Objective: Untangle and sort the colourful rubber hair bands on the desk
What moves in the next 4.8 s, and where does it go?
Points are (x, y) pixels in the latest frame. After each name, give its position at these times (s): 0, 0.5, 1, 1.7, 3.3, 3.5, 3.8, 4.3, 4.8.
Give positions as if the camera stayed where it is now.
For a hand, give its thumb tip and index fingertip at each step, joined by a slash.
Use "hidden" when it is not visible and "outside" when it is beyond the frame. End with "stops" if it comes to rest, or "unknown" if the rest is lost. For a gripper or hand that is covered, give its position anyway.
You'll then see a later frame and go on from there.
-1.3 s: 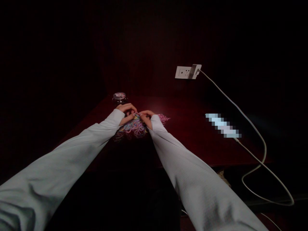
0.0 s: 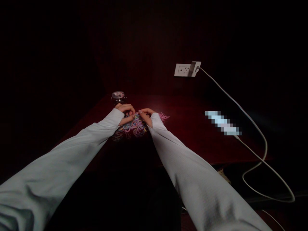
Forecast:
pink rubber hair band: hidden (137, 114) (136, 114) (136, 113) (128, 108) (131, 109) (135, 113) (137, 115) (139, 115)
left hand: (134, 114)/(133, 116) (136, 115)/(134, 116) (134, 115)/(134, 116) (133, 113)/(132, 114) (122, 101)/(118, 109) (126, 104)/(121, 111) (131, 110)/(126, 113) (135, 113)/(134, 116) (135, 113)/(133, 117)
right hand: (136, 110)/(139, 114) (133, 109)/(138, 115) (134, 110)/(139, 115) (136, 105)/(135, 117) (133, 105)/(133, 117) (132, 105)/(133, 117) (131, 113)/(134, 117) (131, 110)/(137, 115) (136, 111)/(139, 115)

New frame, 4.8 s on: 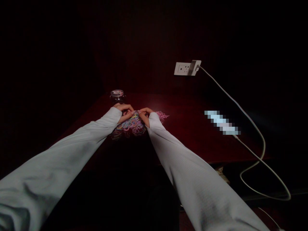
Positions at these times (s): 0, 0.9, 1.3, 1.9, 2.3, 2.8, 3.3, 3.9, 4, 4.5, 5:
pink rubber hair band: (139, 114) (165, 111) (162, 113) hidden hidden hidden hidden hidden hidden hidden hidden
left hand: (134, 112)/(132, 116) (134, 112)/(132, 115) (133, 112)/(132, 116) (133, 112)/(132, 116) (133, 110)/(132, 114) (129, 107)/(128, 111) (121, 109)/(116, 115) (124, 114)/(114, 118) (123, 113)/(115, 118) (126, 117)/(123, 120) (131, 125)/(135, 109)
right hand: (135, 110)/(138, 114) (164, 109)/(164, 110) (161, 110)/(162, 112) (155, 108)/(155, 113) (146, 116)/(147, 116) (137, 119)/(133, 114) (136, 121)/(134, 113) (136, 122)/(134, 115) (136, 122)/(133, 116) (135, 124)/(131, 116) (139, 117)/(135, 112)

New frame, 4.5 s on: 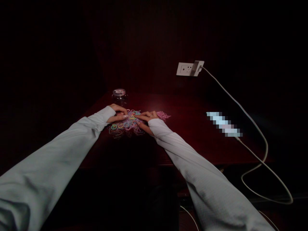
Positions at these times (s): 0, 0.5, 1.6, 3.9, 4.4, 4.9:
left hand: (128, 116)/(124, 119) (133, 125)/(137, 109) (135, 113)/(134, 108) unknown
right hand: (136, 123)/(132, 116) (141, 117)/(137, 111) (144, 116)/(141, 116) (141, 119)/(137, 118) stops

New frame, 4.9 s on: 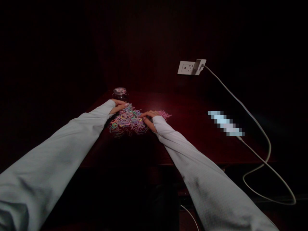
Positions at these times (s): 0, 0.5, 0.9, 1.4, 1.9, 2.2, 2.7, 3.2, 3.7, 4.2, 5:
tangled bunch of multicoloured hair bands: (128, 119) (129, 121) (129, 121) (131, 122) (136, 121) (137, 121) (133, 120) (133, 123) (134, 123) (135, 122) (134, 124)
left hand: (133, 104)/(130, 109) (131, 107)/(131, 109) (132, 107)/(133, 110) (134, 105)/(134, 106) (140, 121)/(140, 108) (141, 121)/(143, 112) (139, 112)/(140, 108) (139, 116)/(141, 110) (135, 121)/(143, 113) (137, 121)/(142, 108) (139, 118)/(140, 115)
right hand: (142, 118)/(138, 118) (146, 114)/(142, 115) (144, 116)/(140, 117) (146, 114)/(142, 114) (146, 114)/(142, 114) (146, 115)/(142, 112) (144, 114)/(141, 116) (148, 113)/(143, 113) (147, 114)/(143, 114) (146, 116)/(143, 115) (142, 118)/(139, 116)

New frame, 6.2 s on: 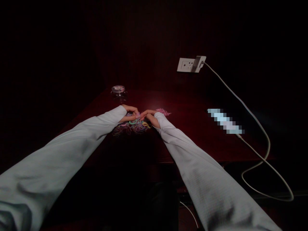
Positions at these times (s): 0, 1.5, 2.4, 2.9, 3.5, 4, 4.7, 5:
right hand: (142, 115)/(140, 118) (135, 116)/(140, 118) (136, 115)/(136, 119) (135, 116)/(136, 119) (142, 107)/(143, 116) stops

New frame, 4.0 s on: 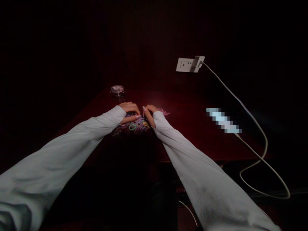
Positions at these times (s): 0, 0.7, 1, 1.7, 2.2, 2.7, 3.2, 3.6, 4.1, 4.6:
tangled bunch of multicoloured hair bands: (132, 124) (132, 124) (132, 124) (129, 121) (124, 120) (120, 121) (134, 122) stops
pink rubber hair band: (140, 116) (141, 116) (141, 114) (126, 100) (115, 90) (123, 93) (142, 109) stops
left hand: (140, 117)/(139, 117) (141, 115)/(140, 117) (139, 112)/(138, 117) (125, 96)/(125, 106) (114, 87)/(115, 96) (122, 89)/(121, 98) (140, 105)/(138, 115) (140, 108)/(137, 114) (140, 106)/(139, 112) (141, 107)/(142, 111)
right hand: (140, 106)/(143, 116) (138, 107)/(143, 116) (139, 107)/(144, 116) (140, 102)/(145, 126) (135, 111)/(136, 122) (117, 128)/(117, 119) (148, 100)/(145, 111) (141, 107)/(142, 115) (143, 105)/(145, 116) (143, 104)/(145, 115)

